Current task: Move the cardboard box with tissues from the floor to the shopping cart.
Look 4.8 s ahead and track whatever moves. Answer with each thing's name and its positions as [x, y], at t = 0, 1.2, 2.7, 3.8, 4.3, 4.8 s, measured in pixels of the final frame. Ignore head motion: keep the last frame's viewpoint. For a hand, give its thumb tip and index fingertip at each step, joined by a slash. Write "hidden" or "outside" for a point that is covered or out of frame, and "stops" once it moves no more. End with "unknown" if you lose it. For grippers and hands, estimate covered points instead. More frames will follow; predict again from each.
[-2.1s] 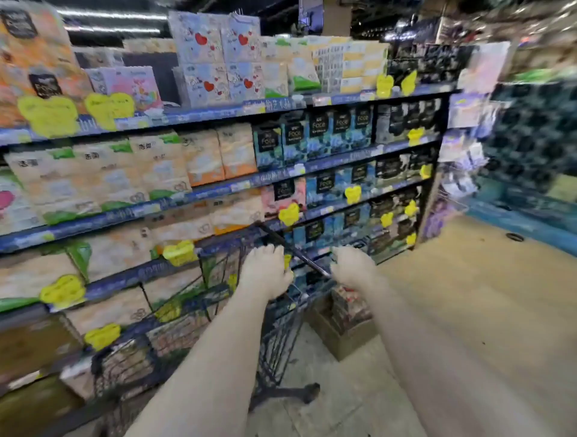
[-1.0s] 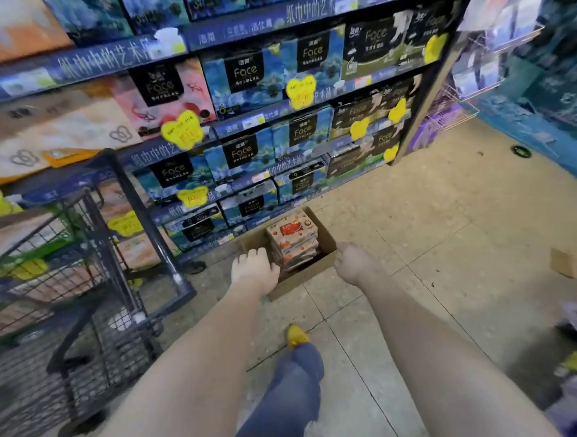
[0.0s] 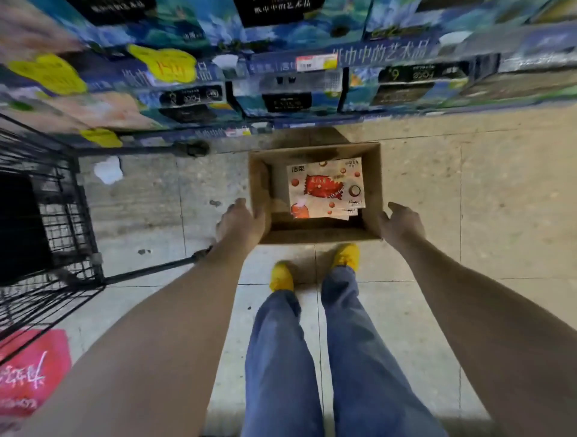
open brown cardboard box: [316, 194] [316, 203] [266, 368] outside outside outside
beige tissue pack with red candy print: [325, 187] [330, 192] [240, 431] outside outside outside
left hand: [259, 205]/[244, 201] [248, 205]/[243, 192] outside outside outside outside
right hand: [382, 210]/[388, 207] [384, 199]/[382, 187] [307, 372]/[293, 345] outside outside outside

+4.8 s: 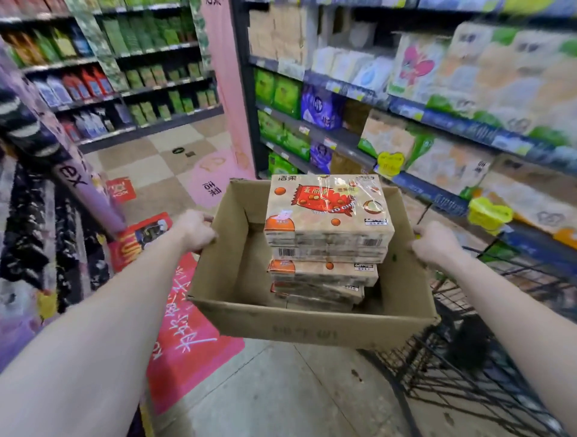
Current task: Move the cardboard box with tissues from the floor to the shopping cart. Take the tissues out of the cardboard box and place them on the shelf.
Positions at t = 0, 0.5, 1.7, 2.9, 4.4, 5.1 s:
open brown cardboard box: [314, 266] [355, 236] [428, 246] [402, 275] [395, 276] [395, 276]
beige tissue pack with red candy print: [328, 205] [390, 192] [454, 236] [418, 285] [384, 243] [380, 241]
left hand: [214, 238]/[220, 228] [277, 192]/[289, 183] [369, 211]/[371, 204] [355, 248]/[354, 241] [373, 231]/[366, 228] [368, 229]/[363, 223]
right hand: [410, 245]/[409, 246] [461, 243]/[459, 235] [507, 289]/[505, 286] [454, 318]/[453, 318] [423, 286]/[439, 292] [428, 274]/[434, 279]

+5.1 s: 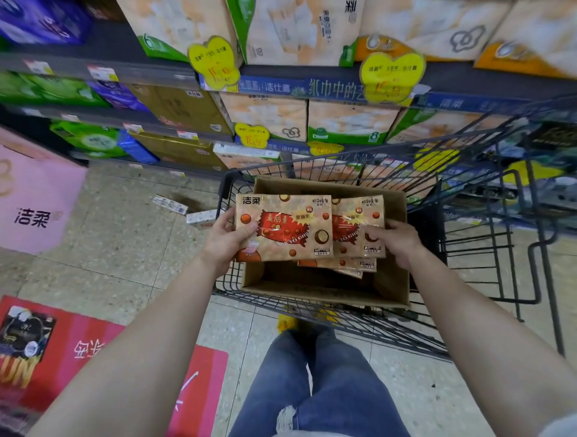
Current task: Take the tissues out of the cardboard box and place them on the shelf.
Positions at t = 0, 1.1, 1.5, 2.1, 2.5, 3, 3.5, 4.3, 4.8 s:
beige tissue pack with red candy print: [284, 227] outside outside hidden hidden hidden hidden hidden hidden
beige tissue pack with red candy print: [347, 227] outside outside hidden hidden hidden hidden hidden hidden
left hand: [257, 227]/[245, 211] outside unknown
right hand: [364, 230]/[371, 223] outside outside unknown

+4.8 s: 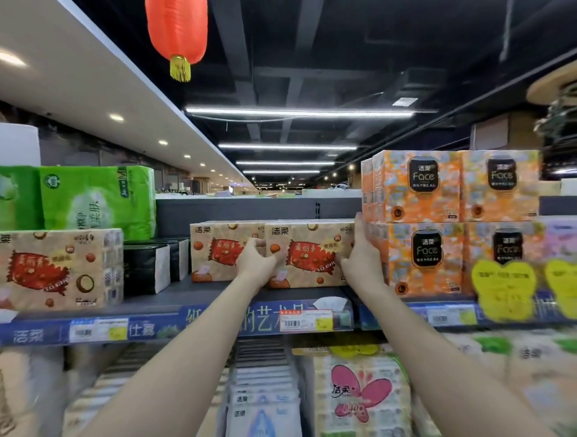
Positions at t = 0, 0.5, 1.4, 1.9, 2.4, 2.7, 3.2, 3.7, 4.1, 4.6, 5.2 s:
left hand: [287, 249]/[268, 243] [284, 269]/[271, 241] [269, 254]/[265, 239] [243, 244]/[253, 219] [234, 244]/[245, 218] [237, 246]/[246, 219] [236, 243]/[247, 220] [260, 241]/[259, 218] [272, 260]/[266, 235] outside/[307, 385] outside
right hand: [344, 257]/[358, 219] [346, 243]/[341, 215] [346, 237]/[337, 226] [327, 246]/[328, 218] [323, 245]/[329, 222] [320, 242]/[328, 222] [320, 246]/[326, 222] [309, 243]/[310, 220] [300, 260]/[301, 239] outside/[387, 402] outside

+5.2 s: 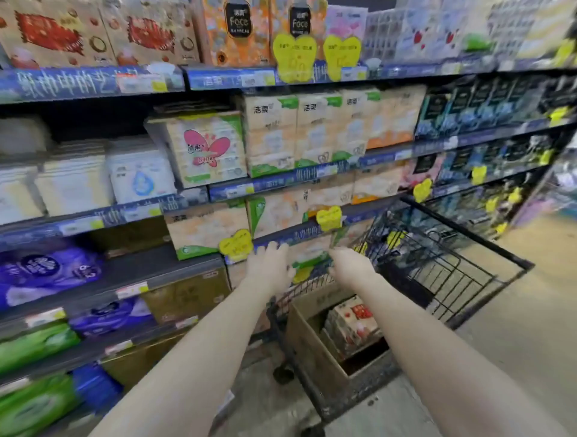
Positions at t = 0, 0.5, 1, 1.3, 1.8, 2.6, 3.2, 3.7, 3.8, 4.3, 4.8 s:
beige tissue pack with red candy print: [359, 317] [359, 317] [360, 317] [356, 311] [338, 314] [325, 319] [309, 300] [255, 288] [235, 291] [65, 243] outside
beige tissue pack with red candy print: hidden hidden hidden hidden [366, 320] [358, 325] [350, 297] [314, 272] [304, 269] [209, 216] [138, 97]
left hand: [291, 265]/[284, 247] [355, 293]/[340, 287] [356, 303]/[343, 313] [346, 301]/[328, 301] [331, 303]/[317, 306] [317, 310]/[309, 311] [303, 297]/[290, 295] [238, 298]/[222, 288] [212, 302]/[193, 290] outside outside
right hand: [334, 266]/[330, 256] [380, 292]/[378, 291] [375, 306]/[378, 304] [377, 300]/[374, 301] [373, 308]/[374, 303] [367, 311]/[364, 309] [367, 283]/[364, 278] [339, 265]/[334, 254] [328, 261]/[324, 246] [243, 206]/[239, 187] [171, 90]/[168, 71]

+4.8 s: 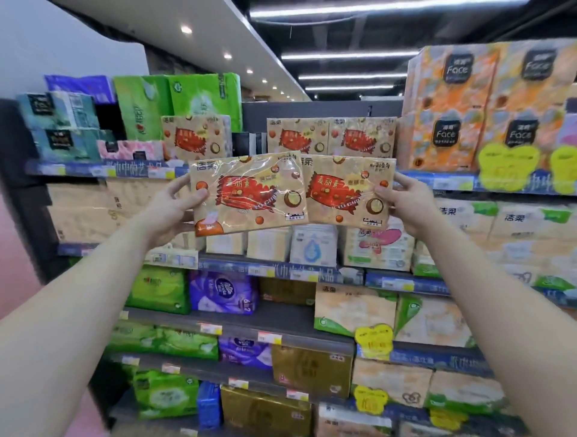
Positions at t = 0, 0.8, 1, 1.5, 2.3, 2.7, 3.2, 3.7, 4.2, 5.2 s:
beige tissue pack with red candy print: [248, 194] [236, 135] [229, 132] [243, 116] [350, 133] [350, 141] [354, 140] stops
beige tissue pack with red candy print: [343, 191] [293, 140] [289, 141] [299, 144] [283, 141] stops
left hand: [207, 196]/[198, 177] [204, 131]/[198, 118] [198, 128]/[191, 115] [212, 112]/[205, 98] [325, 126]/[316, 121] [327, 134]/[322, 133] [326, 142]/[323, 127] [327, 141]/[323, 129] [340, 147]/[336, 135] [442, 425]/[432, 391]
right hand: [373, 191]/[376, 177] [306, 131]/[310, 126] [300, 135]/[306, 132] [306, 137]/[318, 123] [376, 129]/[388, 98] [378, 136]/[381, 113] [383, 134]/[377, 112] [384, 135]/[379, 119] [377, 146]/[378, 131] outside

